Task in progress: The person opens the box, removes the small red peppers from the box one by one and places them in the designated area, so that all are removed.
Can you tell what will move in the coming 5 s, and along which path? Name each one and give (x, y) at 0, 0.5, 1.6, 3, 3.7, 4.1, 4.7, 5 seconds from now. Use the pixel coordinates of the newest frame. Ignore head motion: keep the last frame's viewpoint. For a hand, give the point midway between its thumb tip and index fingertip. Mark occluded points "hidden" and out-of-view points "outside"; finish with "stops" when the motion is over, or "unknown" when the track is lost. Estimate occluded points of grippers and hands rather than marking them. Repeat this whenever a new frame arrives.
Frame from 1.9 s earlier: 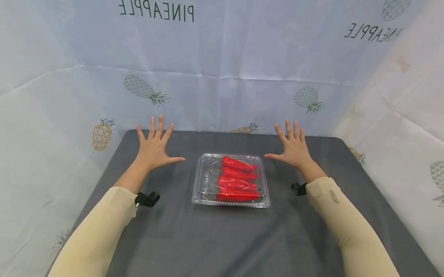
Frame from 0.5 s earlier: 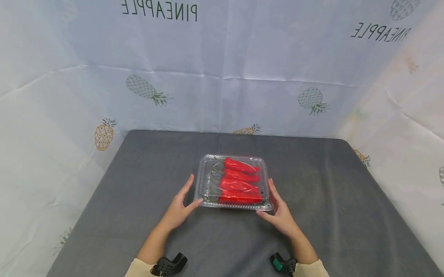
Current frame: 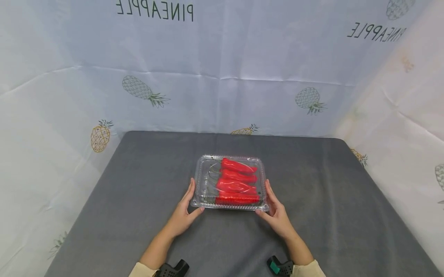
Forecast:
clear plastic clamshell box: (230, 183) (230, 183) (230, 184) (230, 182) (231, 179) (231, 171) (228, 174) (228, 174)
left hand: (198, 196) (197, 195) (195, 197) (195, 196) (193, 178) (198, 157) stops
right hand: (262, 199) (262, 200) (263, 199) (262, 199) (269, 178) (262, 156) (256, 156) (255, 155)

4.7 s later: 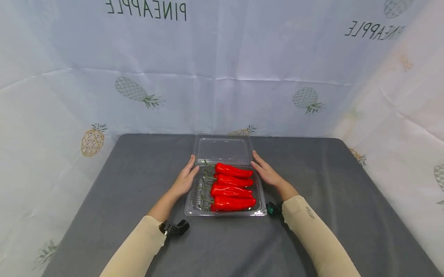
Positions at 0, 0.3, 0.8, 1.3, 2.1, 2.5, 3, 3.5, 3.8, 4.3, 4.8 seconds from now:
small red pepper: (232, 171) (232, 171) (232, 171) (232, 171) (229, 171) (228, 170) (229, 168) (233, 160) (235, 158) (255, 145) (265, 146)
left hand: (195, 162) (193, 162) (192, 179) (192, 184) stops
right hand: (253, 158) (252, 157) (251, 156) (236, 166) (227, 171) (227, 171) (227, 169) (234, 161) (239, 158) (257, 146) (267, 147)

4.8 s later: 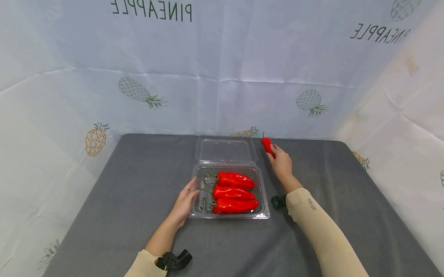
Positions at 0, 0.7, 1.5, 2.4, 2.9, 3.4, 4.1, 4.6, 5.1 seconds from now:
small red pepper: (268, 148) (264, 154) stops
small red pepper: (234, 178) (234, 178) (234, 178) (234, 178) (232, 178) (232, 179) (232, 179) (233, 174) (242, 167)
right hand: (270, 149) (265, 157) (266, 150) (240, 165) (230, 181) (229, 182) (230, 182) (230, 178) (241, 169)

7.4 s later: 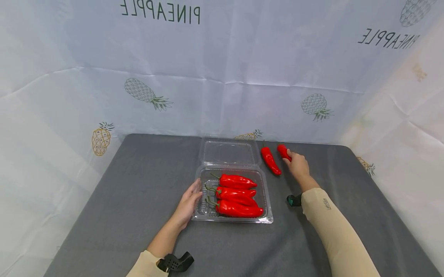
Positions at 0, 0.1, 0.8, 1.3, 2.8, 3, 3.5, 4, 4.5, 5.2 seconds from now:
right hand: (288, 155) (287, 157) (286, 163) (284, 163) (256, 174) (249, 181) (235, 201) (228, 199) stops

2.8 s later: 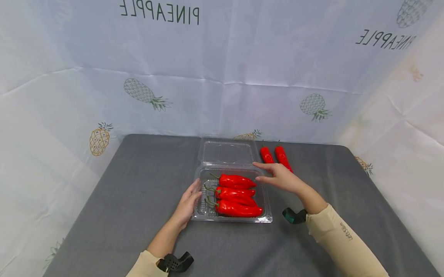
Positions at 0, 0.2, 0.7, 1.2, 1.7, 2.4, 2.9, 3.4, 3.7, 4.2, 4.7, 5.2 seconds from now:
small red pepper: (236, 195) (236, 195) (236, 195) (234, 196) (234, 195) (234, 196) (235, 193) (237, 189) (240, 185) (252, 175) (266, 167) (282, 161)
right hand: (255, 174) (248, 181) (234, 200) (227, 199) (227, 199) (228, 198) (228, 195) (233, 188) (237, 183) (252, 174) (268, 165) (285, 156)

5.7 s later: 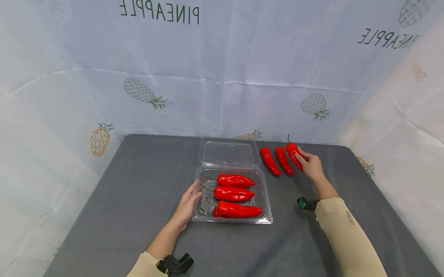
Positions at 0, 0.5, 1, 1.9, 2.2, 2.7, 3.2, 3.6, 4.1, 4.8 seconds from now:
right hand: (300, 151) (304, 148) (303, 153) (303, 154) (303, 155) (304, 152) (293, 150) (288, 150) (276, 155) (256, 172)

